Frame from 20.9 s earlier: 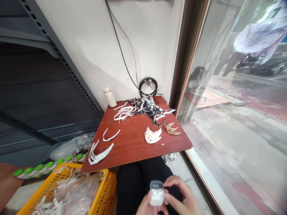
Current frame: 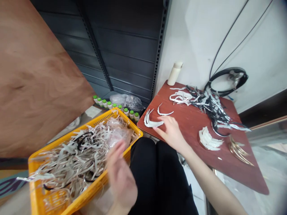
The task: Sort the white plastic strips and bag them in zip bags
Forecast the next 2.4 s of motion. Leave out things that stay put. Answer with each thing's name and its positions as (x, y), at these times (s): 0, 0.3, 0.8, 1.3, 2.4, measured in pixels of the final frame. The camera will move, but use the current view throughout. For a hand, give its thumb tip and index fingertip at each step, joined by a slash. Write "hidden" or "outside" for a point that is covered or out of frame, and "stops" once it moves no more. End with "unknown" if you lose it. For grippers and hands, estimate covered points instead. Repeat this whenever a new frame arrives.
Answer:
bunch of long curved white plastic strips: (149, 122) (149, 122) (148, 130) (167, 152) (180, 168)
left hand: (128, 156)/(129, 142) (145, 150)/(145, 144) (148, 138)/(148, 133) (168, 154)/(168, 154) (177, 159)/(178, 159)
right hand: (156, 127)/(157, 119) (148, 126)/(151, 121) (151, 138)/(152, 137) (188, 155)/(182, 151) (186, 157)/(181, 159)

